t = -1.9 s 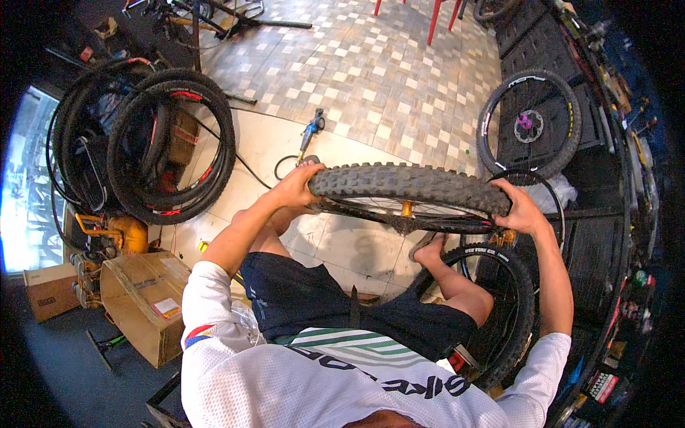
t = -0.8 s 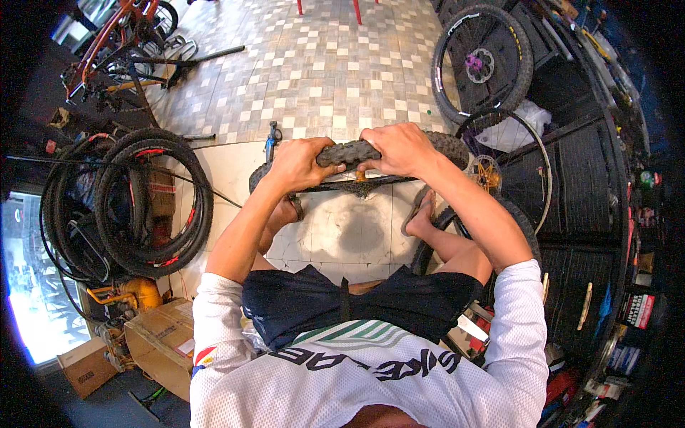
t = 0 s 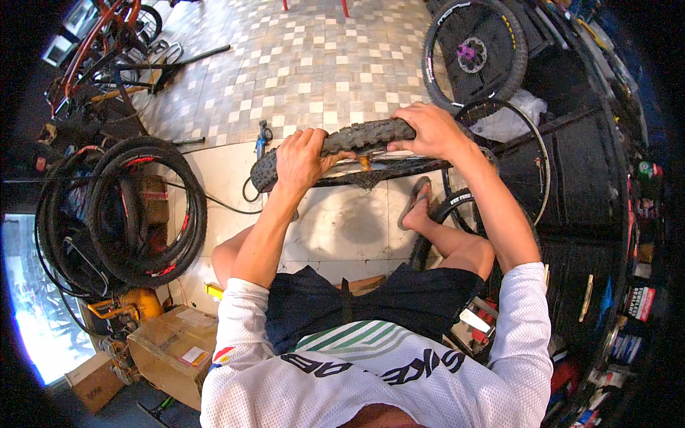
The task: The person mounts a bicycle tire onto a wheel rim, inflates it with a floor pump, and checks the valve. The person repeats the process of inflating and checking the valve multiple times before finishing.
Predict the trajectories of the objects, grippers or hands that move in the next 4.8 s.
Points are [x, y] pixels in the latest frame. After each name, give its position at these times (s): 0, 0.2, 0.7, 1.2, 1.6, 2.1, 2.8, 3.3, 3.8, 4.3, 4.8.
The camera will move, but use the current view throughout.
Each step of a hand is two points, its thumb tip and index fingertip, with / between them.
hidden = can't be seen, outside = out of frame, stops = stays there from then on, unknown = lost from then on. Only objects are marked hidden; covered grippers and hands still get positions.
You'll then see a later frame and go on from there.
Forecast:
bicycle wheel with knobby black tire and gold hub: [362, 155] [367, 153] [375, 153] [374, 145] [373, 136] [369, 131] [372, 133] [372, 136] [374, 141] [380, 123] [366, 120]
left hand: [346, 156]/[322, 138] [349, 147]/[331, 135] [370, 137]/[350, 123] [345, 145]/[320, 109] [349, 123]/[327, 107] [353, 110]/[333, 103] [336, 126]/[318, 117] [333, 129]/[317, 114] [330, 155]/[328, 117] [336, 112]/[325, 96] [285, 115]/[272, 107]
right hand: [391, 150]/[394, 120] [373, 152]/[376, 115] [381, 140]/[397, 125] [391, 134]/[401, 116] [362, 123]/[372, 98] [359, 110]/[379, 100] [349, 121]/[362, 102] [344, 124]/[359, 101] [402, 146]/[395, 104] [404, 104]/[405, 80] [433, 120]/[435, 86]

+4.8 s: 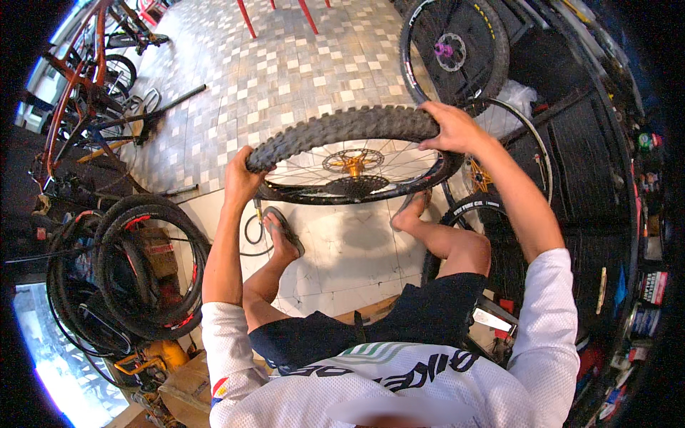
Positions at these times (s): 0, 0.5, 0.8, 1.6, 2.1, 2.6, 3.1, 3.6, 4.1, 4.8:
bicycle wheel with knobby black tire and gold hub: [354, 159] [339, 162] [337, 166] [350, 168] [372, 174] [361, 168] [329, 167] [337, 172] [353, 176] [333, 169]
left hand: [271, 166]/[256, 160] [267, 181]/[252, 150] [283, 158]/[270, 142] [264, 195]/[248, 168] [288, 187]/[282, 164] [299, 189]/[281, 156] [283, 167]/[268, 137] [253, 187]/[238, 164] [290, 176]/[270, 157] [299, 152]/[293, 136]
right hand: [424, 147]/[420, 109] [393, 124]/[396, 114] [377, 135]/[380, 112] [383, 143]/[378, 126] [411, 175]/[403, 128] [397, 140]/[394, 129] [400, 159]/[398, 119] [379, 153]/[383, 130] [385, 169]/[372, 117] [372, 143]/[380, 122]

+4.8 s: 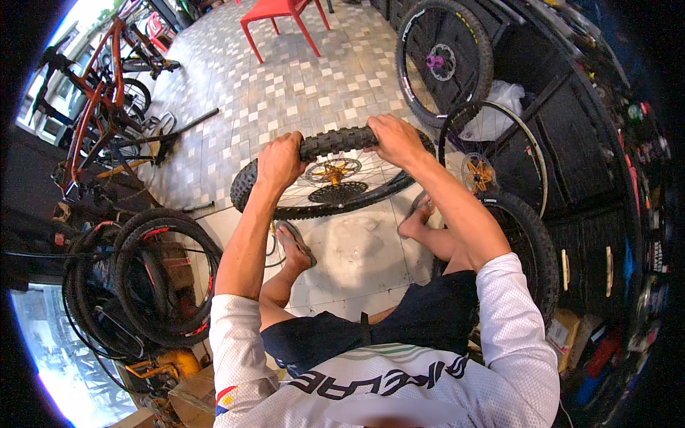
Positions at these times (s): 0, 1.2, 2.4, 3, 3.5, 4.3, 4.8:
bicycle wheel with knobby black tire and gold hub: [334, 173] [360, 185] [347, 176] [334, 173] [340, 167] [309, 196] [323, 210]
left hand: [303, 160]/[297, 146] [317, 210]/[302, 170] [305, 173]/[284, 158] [333, 154]/[318, 133] [331, 145]/[325, 131] [302, 190]/[309, 163] [242, 171]/[260, 156]
right hand: [367, 149]/[373, 129] [396, 172]/[391, 138] [388, 165]/[383, 127] [363, 157]/[369, 132] [366, 143]/[373, 129] [361, 204]/[370, 177] [352, 283]/[358, 242]

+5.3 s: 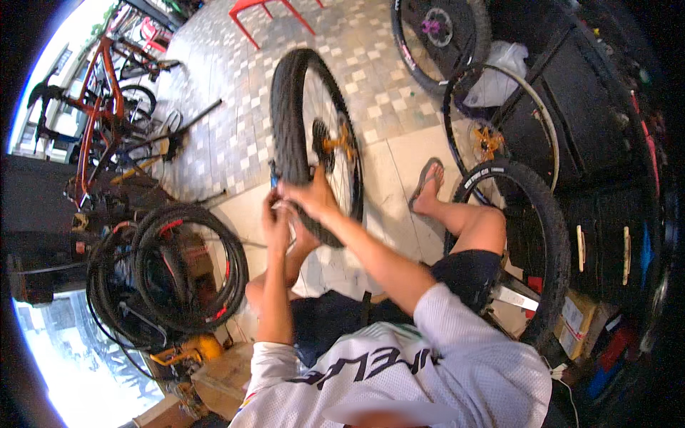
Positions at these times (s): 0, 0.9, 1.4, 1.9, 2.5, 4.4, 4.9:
bicycle wheel with knobby black tire and gold hub: [319, 146] [333, 138] [330, 175] [338, 181] [370, 157] [390, 193] [384, 189]
left hand: [287, 203]/[274, 190] [295, 151]/[288, 148] [291, 225]/[284, 218] [313, 236]/[277, 227] [330, 189]/[283, 167] [364, 145]/[336, 147] [363, 134]/[335, 139]
right hand: [278, 189]/[306, 167] [359, 208]/[360, 194] [327, 149]/[330, 143] [320, 119]/[323, 110] [311, 179]/[323, 142] [355, 175]/[357, 164] unknown

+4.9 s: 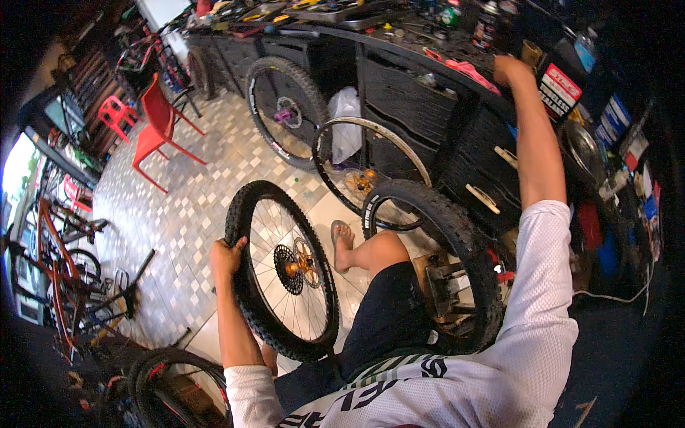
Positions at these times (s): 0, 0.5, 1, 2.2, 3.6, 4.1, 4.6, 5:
bicycle wheel with knobby black tire and gold hub: [285, 270] [274, 277] [274, 276] [275, 274] [277, 269] [285, 266] [261, 269] [269, 275]
dark tire lever: hidden hidden [305, 192] [277, 248] [250, 220] [269, 184] [295, 150] hidden
left hand: [246, 238]/[231, 251] [245, 245]/[236, 252] [249, 240]/[238, 246] [259, 224]/[251, 235] [241, 238]/[237, 239] [256, 247]/[251, 248] [230, 255]/[228, 260] [230, 264]/[255, 269]
right hand: [500, 70]/[500, 69] [479, 15]/[481, 10] [307, 206]/[293, 184] [272, 253]/[275, 244] [243, 223]/[250, 218] [261, 185]/[268, 186] [285, 151]/[296, 140] [453, 43]/[450, 29]

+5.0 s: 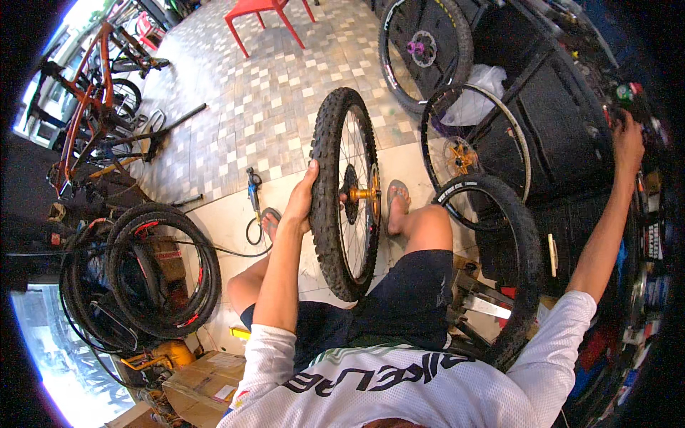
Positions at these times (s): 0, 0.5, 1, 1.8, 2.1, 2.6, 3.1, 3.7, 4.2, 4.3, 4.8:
bicycle wheel with knobby black tire and gold hub: [347, 195] [336, 192] [337, 159] [359, 127] [350, 124] [313, 132] [319, 154] [333, 143] [328, 134] [332, 134] [326, 150]
blue tire inflator with gauge and hose: [253, 187] [253, 187] [253, 187] [255, 186] [251, 186] [239, 137] [333, 123] [436, 158] [406, 192] [397, 193] [334, 202]
left hand: [312, 160]/[333, 179] [305, 140]/[320, 163] [282, 119]/[305, 119] [270, 214]/[262, 218] [263, 210]/[261, 217] [250, 188]/[255, 196] [341, 177]/[333, 173] [324, 170]/[328, 144] [319, 187]/[310, 177] [313, 164]/[304, 154] [277, 150]/[289, 170]
right hand: [620, 120]/[625, 107] [624, 117]/[632, 108] [333, 249]/[343, 213] [420, 61]/[418, 65] [415, 63]/[406, 69] [322, 121]/[343, 94] [348, 137]/[346, 125] [411, 162]/[413, 152] [395, 203]/[405, 193] [386, 208]/[398, 192] [342, 223]/[344, 204]

